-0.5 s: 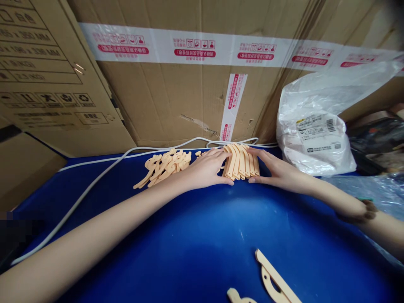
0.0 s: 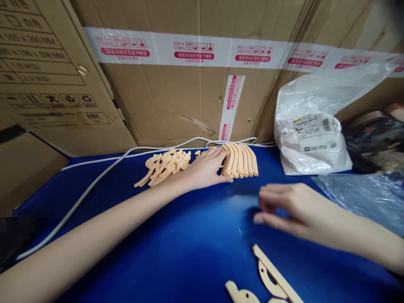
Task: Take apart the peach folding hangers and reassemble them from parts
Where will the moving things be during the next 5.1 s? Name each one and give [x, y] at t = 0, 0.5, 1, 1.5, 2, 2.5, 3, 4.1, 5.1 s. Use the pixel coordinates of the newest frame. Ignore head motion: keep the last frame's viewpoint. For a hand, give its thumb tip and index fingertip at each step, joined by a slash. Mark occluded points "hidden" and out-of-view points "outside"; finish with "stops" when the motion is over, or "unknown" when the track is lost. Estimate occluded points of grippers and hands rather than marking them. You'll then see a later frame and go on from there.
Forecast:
peach hanger hook: [276, 300] [260, 266] [235, 206] [227, 203] [280, 142] [271, 165] [217, 161] [213, 164] [208, 139]
long peach hanger arm: [276, 274] [285, 262] [228, 169] [243, 185] [241, 166] [248, 130] [229, 147] [249, 158] [250, 162]
long peach hanger arm: hidden outside [248, 237] [263, 243] [321, 224] [213, 168] [198, 158] [223, 149] [240, 145]
short peach hanger extension: [266, 278] [248, 231] [218, 185] [195, 204] [157, 163] hidden hidden hidden hidden
short peach hanger extension: [242, 295] [242, 296] [236, 246] [252, 256] [346, 234] [203, 193] [197, 178] hidden hidden
left hand: [233, 182]/[231, 154] [245, 213]/[240, 196] [215, 162]/[213, 176] [207, 166]/[205, 187] [166, 143]/[161, 154] [204, 146]/[214, 168] [216, 167]/[224, 156] [239, 148]/[230, 153] [207, 139]/[191, 158]
right hand: [258, 221]/[270, 220] [251, 234]/[255, 235] [221, 170]/[218, 163] [225, 170]/[218, 172] [224, 147]/[222, 157] [253, 122]/[248, 121] [232, 150]/[231, 148] [242, 148]/[242, 143] unknown

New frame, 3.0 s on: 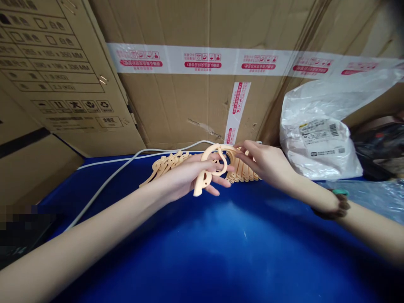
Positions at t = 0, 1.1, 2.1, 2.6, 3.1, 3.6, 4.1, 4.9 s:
peach hanger hook: [223, 163] [219, 166] [216, 143] [213, 153] [207, 167] [204, 174] stops
long peach hanger arm: [235, 151] [254, 162] stops
long peach hanger arm: [205, 160] [229, 152] [247, 148] [258, 146] [249, 134] [228, 136] [240, 145] hidden
short peach hanger extension: [205, 179] hidden hidden [295, 194] [215, 185] [215, 163] [220, 141] [178, 161]
left hand: [223, 169]/[230, 159] [245, 151]/[236, 156] [215, 142]/[200, 160] [217, 150]/[211, 164] [215, 154]/[203, 169] [217, 141]/[220, 147] [222, 139]/[220, 154] [188, 156]/[179, 157]
right hand: [238, 154]/[237, 151] [248, 151]/[248, 146] unknown

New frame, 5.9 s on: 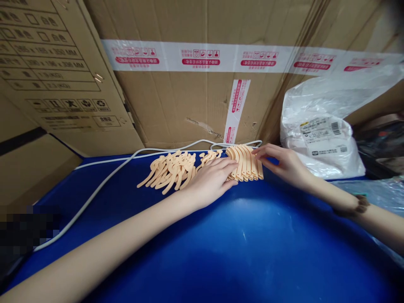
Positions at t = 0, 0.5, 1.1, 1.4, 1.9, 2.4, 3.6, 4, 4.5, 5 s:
left hand: [237, 181]/[239, 166] [224, 215]/[226, 192] [215, 234]/[215, 203] stops
right hand: [260, 160]/[256, 162] [244, 207]/[232, 203] [227, 237]/[217, 203] [228, 238]/[217, 206] [230, 237]/[218, 206] [231, 236]/[218, 207] stops

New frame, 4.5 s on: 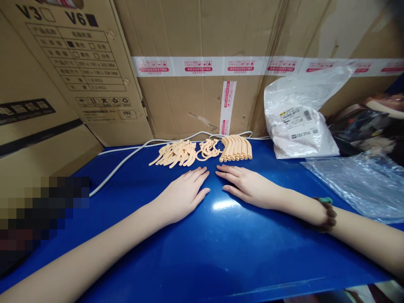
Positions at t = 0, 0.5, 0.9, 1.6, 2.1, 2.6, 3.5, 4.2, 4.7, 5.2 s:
peach hanger hook: [201, 151] [201, 151] [201, 151] [205, 149] [204, 144] [200, 171] [203, 175] [203, 178] stops
long peach hanger arm: [249, 146] [249, 146] [249, 146] [249, 146] [249, 146] [249, 146] [249, 147] [249, 147] [251, 148] [251, 132]
right hand: [223, 189]/[215, 173] [223, 189]/[215, 173] [223, 189]/[215, 174] [223, 188]/[216, 173] [223, 188]/[215, 173] [223, 189]/[215, 173] [249, 155]/[248, 146] [252, 154]/[251, 154] [253, 155]/[252, 156] [262, 143]/[260, 148]

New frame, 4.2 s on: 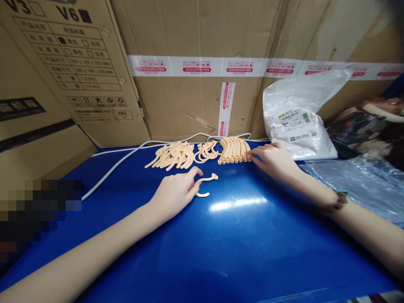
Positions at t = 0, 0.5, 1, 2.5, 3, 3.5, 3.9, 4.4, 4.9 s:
peach hanger hook: [201, 182] [201, 182] [202, 183] [217, 192] [221, 176] [218, 168] [223, 167] [224, 164] [227, 163]
long peach hanger arm: [248, 150] [249, 151] [249, 135] [177, 187] [178, 187] [183, 191] [183, 188] [187, 180] [187, 178]
left hand: [198, 181]/[200, 177] [201, 182]/[201, 179] [203, 179]/[202, 176] [204, 180]/[196, 191] [202, 186]/[198, 191] [202, 193]/[201, 192] [203, 188]/[204, 182] [208, 184]/[210, 179] [207, 183]/[212, 180]
right hand: [251, 156]/[249, 156] [252, 158]/[251, 159] [261, 146]/[259, 151] [226, 187]/[226, 188] [230, 179]/[231, 181] [216, 173]/[219, 177] [218, 175]/[223, 169] [221, 172]/[222, 168] [223, 171]/[227, 166]

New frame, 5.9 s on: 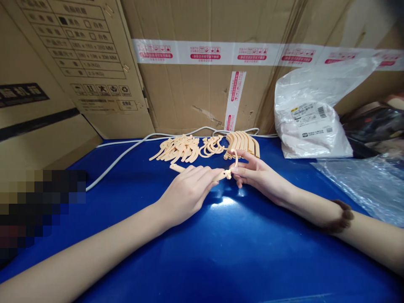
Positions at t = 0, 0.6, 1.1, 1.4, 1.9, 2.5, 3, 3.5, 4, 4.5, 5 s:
peach hanger hook: [236, 160] [238, 161] [239, 162] [240, 163] [240, 163] [240, 163] [240, 164] [240, 164] [221, 152] [207, 151] [215, 155]
long peach hanger arm: [256, 144] [256, 144] [256, 144] [256, 144] [256, 144] [256, 144] [256, 144] [256, 144] [256, 144] [258, 147] [267, 152]
long peach hanger arm: [198, 174] [198, 175] [197, 176] [197, 176] [196, 177] [196, 177] [196, 177] [196, 177] [193, 186] [188, 190] [191, 196]
left hand: [217, 184]/[223, 176] [217, 186]/[223, 177] [217, 185]/[221, 178] [213, 188]/[220, 179] [212, 187]/[221, 176] [208, 187]/[221, 175] [208, 187]/[220, 178] [211, 187]/[221, 177] [213, 179]/[216, 173] [209, 172]/[209, 169] [219, 174]/[213, 177]
right hand: [232, 171]/[229, 155] [231, 173]/[229, 156] [230, 173]/[228, 154] [230, 173]/[227, 153] [231, 173]/[226, 152] [232, 173]/[227, 153] [232, 174]/[226, 154] [230, 176]/[225, 154] [260, 138]/[253, 129] [261, 143]/[256, 140] [263, 148]/[265, 144]

